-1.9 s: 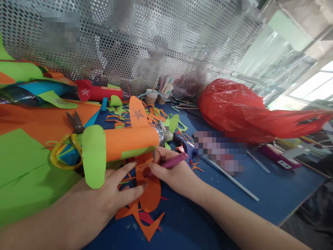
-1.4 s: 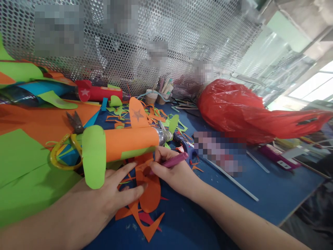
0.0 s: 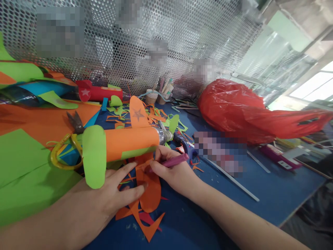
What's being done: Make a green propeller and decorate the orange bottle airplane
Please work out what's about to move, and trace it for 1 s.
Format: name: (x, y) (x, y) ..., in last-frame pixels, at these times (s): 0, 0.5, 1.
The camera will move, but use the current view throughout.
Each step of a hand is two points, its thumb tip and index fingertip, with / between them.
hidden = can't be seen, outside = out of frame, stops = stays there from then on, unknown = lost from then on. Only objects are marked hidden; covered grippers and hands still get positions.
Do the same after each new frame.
left hand: (110, 194)/(142, 187) (110, 195)/(142, 189) (122, 192)/(142, 181)

